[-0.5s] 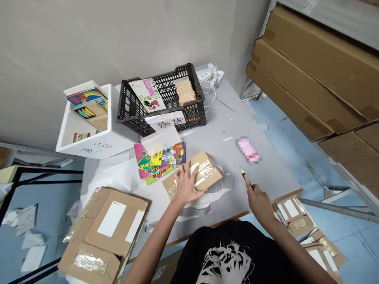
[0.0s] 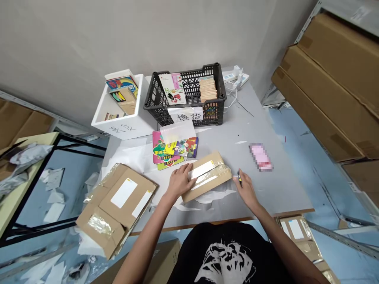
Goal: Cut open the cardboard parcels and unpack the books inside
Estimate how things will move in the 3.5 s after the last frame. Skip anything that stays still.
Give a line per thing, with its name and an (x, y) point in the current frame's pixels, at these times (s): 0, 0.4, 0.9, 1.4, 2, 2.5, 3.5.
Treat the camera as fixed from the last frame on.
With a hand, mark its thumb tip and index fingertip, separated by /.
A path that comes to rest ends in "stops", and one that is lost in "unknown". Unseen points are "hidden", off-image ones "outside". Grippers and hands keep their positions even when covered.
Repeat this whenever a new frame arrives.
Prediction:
black and yellow utility knife: (240, 177) (245, 202) stops
left hand: (195, 178)/(192, 163) (197, 179)/(194, 163) (205, 175)/(195, 163) unknown
right hand: (234, 180)/(237, 170) (219, 172)/(223, 166) (220, 173)/(223, 167) (221, 173)/(224, 167) (218, 182)/(212, 171) (221, 205)/(225, 202) (224, 179)/(223, 166)

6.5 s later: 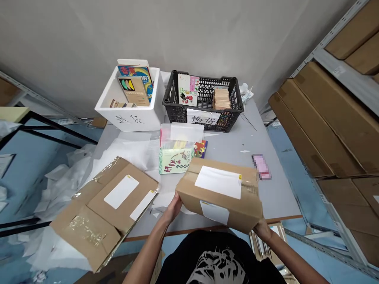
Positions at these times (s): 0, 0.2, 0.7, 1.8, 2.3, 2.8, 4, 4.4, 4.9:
small cardboard parcel with white labels: (219, 193) (224, 196) (227, 197) (213, 201) (213, 202) (212, 200) (220, 200) (220, 201) (233, 202)
black and yellow utility knife: hidden hidden hidden (229, 190) (204, 192) (210, 194) (248, 213) (260, 218) (274, 222)
left hand: (178, 191)/(189, 181) (192, 196)/(194, 185) (199, 205)/(198, 194) (205, 204)/(192, 197) (204, 204)/(192, 197) (204, 204)/(192, 197) (203, 202)/(193, 195) (203, 201)/(192, 195) (213, 198)/(219, 184)

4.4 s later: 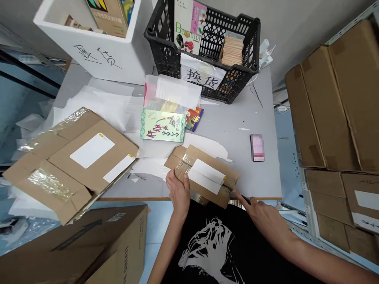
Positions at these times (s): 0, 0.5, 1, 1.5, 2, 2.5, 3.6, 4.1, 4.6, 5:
small cardboard parcel with white labels: (205, 177) (218, 181) (216, 166) (216, 163) (212, 154) (206, 155) (204, 156) (206, 155) (210, 157) (214, 166)
black and yellow utility knife: (244, 199) (260, 205) (275, 186) (257, 183) (249, 161) (242, 159) (241, 173) (258, 173) (240, 177) (238, 169)
left hand: (185, 175)/(174, 167) (197, 173)/(206, 159) (222, 188)/(235, 160) (218, 181)/(230, 158) (208, 175)/(214, 146) (204, 177)/(207, 149) (203, 176)/(205, 149) (210, 172)/(208, 147) (202, 149)/(188, 133) (203, 179)/(193, 163)
right hand: (265, 208)/(238, 192) (284, 218)/(263, 201) (284, 195)/(275, 182) (260, 180)/(251, 171) (256, 168)/(247, 154) (249, 162)/(238, 152) (250, 185)/(242, 168) (268, 185)/(258, 169) (241, 176)/(236, 174) (239, 172)/(234, 169)

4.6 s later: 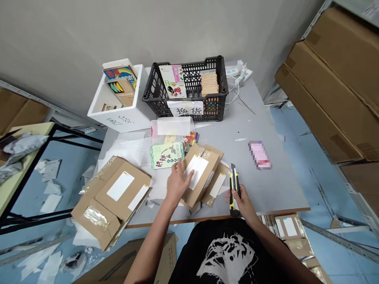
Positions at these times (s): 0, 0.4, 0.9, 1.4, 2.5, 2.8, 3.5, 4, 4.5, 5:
small cardboard parcel with white labels: (202, 175) (205, 183) (191, 195) (210, 193) (207, 173) (208, 173) (208, 173) (208, 174) (209, 178) (206, 179)
black and yellow utility knife: (234, 190) (228, 182) (189, 168) (217, 144) (242, 176) (242, 176) (246, 185) (247, 191) (233, 150) (235, 157)
left hand: (192, 170)/(181, 158) (197, 196)/(189, 183) (214, 226)/(192, 214) (214, 219)/(226, 189) (209, 193)/(208, 169) (210, 193)/(208, 169) (210, 193)/(209, 169) (210, 193)/(209, 170) (203, 180)/(201, 164) (198, 180)/(198, 163)
right hand: (232, 188)/(232, 187) (227, 185)/(226, 182) (195, 170)/(193, 168) (219, 150)/(216, 146) (246, 179)/(240, 169) (245, 180)/(239, 170) (252, 190)/(243, 179) (257, 200)/(247, 187) (237, 161)/(231, 150) unknown

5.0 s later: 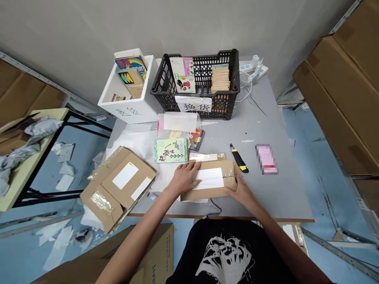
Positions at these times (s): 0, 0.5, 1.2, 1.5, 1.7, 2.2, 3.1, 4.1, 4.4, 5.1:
small cardboard parcel with white labels: (207, 179) (207, 179) (206, 179) (207, 179) (207, 179) (205, 175) (206, 177) (215, 188) (204, 199) (143, 211)
left hand: (199, 179)/(201, 162) (206, 178)/(203, 163) (208, 178)/(211, 166) (208, 177)/(209, 165) (207, 176)/(209, 166) (200, 155)/(203, 147) (203, 156)/(203, 147) (189, 217)/(182, 190) (180, 255)/(184, 238) (143, 252)/(149, 233)

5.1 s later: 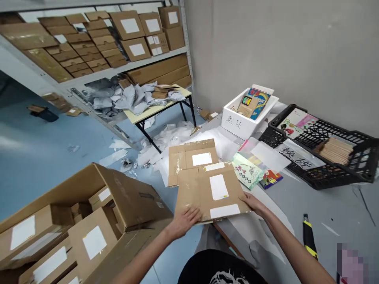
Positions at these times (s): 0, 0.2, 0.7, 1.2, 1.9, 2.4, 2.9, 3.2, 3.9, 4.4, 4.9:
small cardboard parcel with white labels: (210, 193) (206, 187) (192, 164) (193, 165) (211, 158) (209, 167) (238, 186) (267, 203) (290, 218) (284, 229) (286, 232)
stack of flattened cardboard boxes: (191, 156) (191, 156) hidden hidden (212, 171) (208, 179) hidden hidden hidden hidden hidden
pile of white foam wrapping sheets: (220, 142) (220, 142) (220, 142) (220, 142) (220, 142) (220, 142) (190, 155) (200, 157) (197, 156) (195, 156) (191, 154)
left hand: (190, 221)/(203, 213) (179, 199)/(175, 189) (174, 173)/(167, 167) (174, 170)/(167, 168) (178, 176)/(176, 171) (180, 175)/(179, 173) (208, 169)/(207, 161) (213, 176)/(214, 169) unknown
right hand: (237, 195)/(235, 195) (236, 193)/(231, 190) (215, 170)/(216, 168) (212, 163)/(215, 164) (230, 177)/(234, 173) (233, 182)/(235, 181) (285, 216)/(286, 211) (310, 249)/(308, 245) (320, 262)/(322, 258) (310, 273)/(311, 268) outside

